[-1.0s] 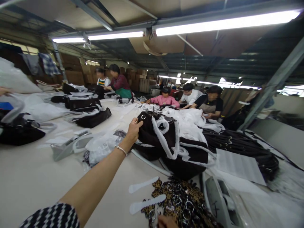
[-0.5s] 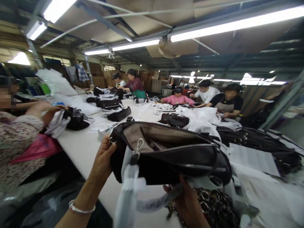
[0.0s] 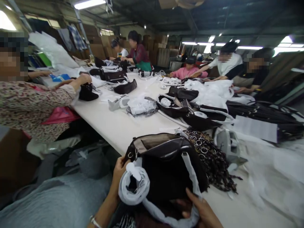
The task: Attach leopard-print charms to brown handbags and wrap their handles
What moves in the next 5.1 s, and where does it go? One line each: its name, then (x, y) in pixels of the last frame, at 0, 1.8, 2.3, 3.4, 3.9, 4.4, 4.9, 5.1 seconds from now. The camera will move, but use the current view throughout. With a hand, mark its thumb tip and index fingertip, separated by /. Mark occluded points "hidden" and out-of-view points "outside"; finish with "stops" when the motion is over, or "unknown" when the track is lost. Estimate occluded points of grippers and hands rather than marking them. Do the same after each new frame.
dark brown handbag with white-wrapped handles: (164, 177) (166, 174) (168, 182) (171, 181) (162, 171) (163, 170) (161, 167) (158, 170)
leopard-print charm with metal ring: hidden hidden hidden hidden hidden hidden (223, 159) (211, 161)
right hand: (184, 187)/(186, 187) (187, 145)/(187, 144) (198, 166)/(197, 158) (201, 165)/(198, 160) (194, 162)/(193, 158) (210, 152)/(206, 149) (223, 146)/(220, 146) (213, 151)/(209, 148)

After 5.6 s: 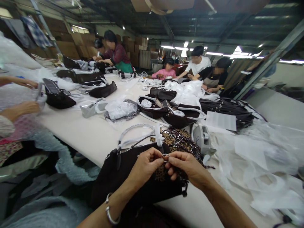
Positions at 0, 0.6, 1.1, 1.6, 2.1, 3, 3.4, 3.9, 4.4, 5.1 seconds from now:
dark brown handbag with white-wrapped handles: (133, 179) (133, 179) (133, 179) (133, 179) (133, 179) (141, 177) (141, 175) (140, 175) (139, 175) (138, 176)
leopard-print charm with metal ring: (164, 170) (161, 170) (165, 167) (163, 166) (165, 165) (162, 160) (165, 154) (163, 153) stops
left hand: (165, 159)/(163, 159) (164, 159)/(163, 157) (163, 161)/(164, 161) (165, 156)/(162, 160) (166, 156)/(162, 161) (162, 141)/(159, 141) (160, 138)/(158, 139) (158, 138)/(158, 140) (158, 138)/(158, 141) (156, 139)/(155, 141)
right hand: (169, 158)/(166, 161) (169, 156)/(166, 160) (168, 157)/(168, 161) (165, 163)/(165, 164) (170, 160)/(169, 162) (165, 145)/(166, 150) (164, 142)/(166, 147) (165, 142)/(165, 145) (165, 142)/(165, 144) (162, 141)/(161, 144)

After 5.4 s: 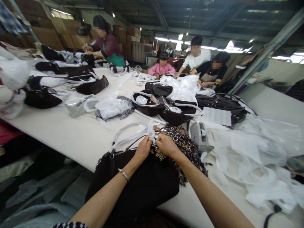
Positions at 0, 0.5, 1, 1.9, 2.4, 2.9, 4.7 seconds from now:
leopard-print charm with metal ring: (160, 153) (157, 161) (157, 167) (162, 167) (159, 166) (157, 165) (152, 166)
left hand: (153, 140)/(153, 142) (151, 142)/(151, 145) (155, 153)/(153, 161) (162, 164)/(158, 166) unknown
right hand: (159, 141)/(158, 144) (155, 147)/(154, 150) (158, 167)/(158, 156) (238, 157)/(233, 156) (250, 157)/(243, 147) (225, 180)/(227, 181) unknown

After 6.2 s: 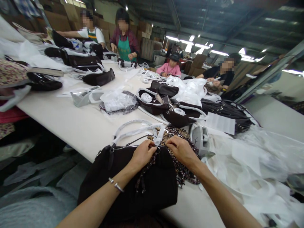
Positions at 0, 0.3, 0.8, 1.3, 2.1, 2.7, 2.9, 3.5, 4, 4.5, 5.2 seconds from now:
left hand: (155, 148)/(156, 147) (155, 145)/(156, 147) (153, 145)/(156, 147) (154, 151)/(156, 149) (154, 145)/(156, 148) (148, 149)/(151, 140) (153, 150)/(155, 138) (155, 159)/(154, 152) (153, 157)/(154, 154) (151, 157)/(152, 153) (151, 155)/(153, 154)
right hand: (169, 144)/(167, 147) (167, 142)/(166, 144) (163, 144)/(162, 146) (165, 144)/(165, 146) (158, 144)/(161, 146) (165, 142)/(162, 140) (160, 149)/(157, 147) (162, 154)/(162, 156) (162, 155)/(162, 158) (160, 155)/(160, 158) (160, 154)/(159, 157)

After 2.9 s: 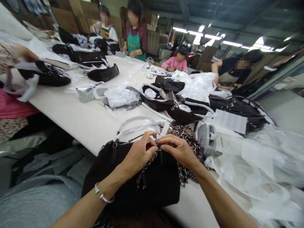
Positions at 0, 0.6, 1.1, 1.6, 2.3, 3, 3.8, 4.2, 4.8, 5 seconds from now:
left hand: (155, 147)/(157, 135) (157, 156)/(156, 149) (155, 154)/(157, 151) (153, 154)/(154, 150) (153, 152)/(155, 151) (151, 148)/(155, 149) (153, 146)/(155, 148) (154, 147)/(155, 147) (155, 150)/(155, 150) (155, 150)/(155, 150)
right hand: (162, 146)/(160, 144) (165, 151)/(165, 154) (164, 153)/(164, 155) (162, 152)/(162, 155) (162, 152)/(161, 155) (162, 151)/(160, 155) (164, 149)/(163, 153) (162, 149)/(162, 153) (161, 151)/(161, 155) (161, 151)/(161, 155)

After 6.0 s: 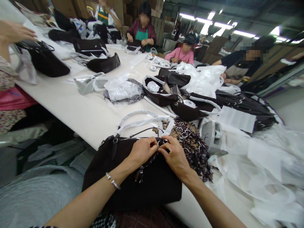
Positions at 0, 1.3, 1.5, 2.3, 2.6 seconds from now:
left hand: (157, 146)/(157, 148) (167, 141)/(168, 141) (166, 141)/(165, 143) (162, 136)/(159, 135) (160, 134)/(156, 133)
right hand: (160, 149)/(160, 151) (157, 146)/(159, 126) (159, 144)/(161, 125) (166, 135)/(164, 135) (162, 139)/(161, 140)

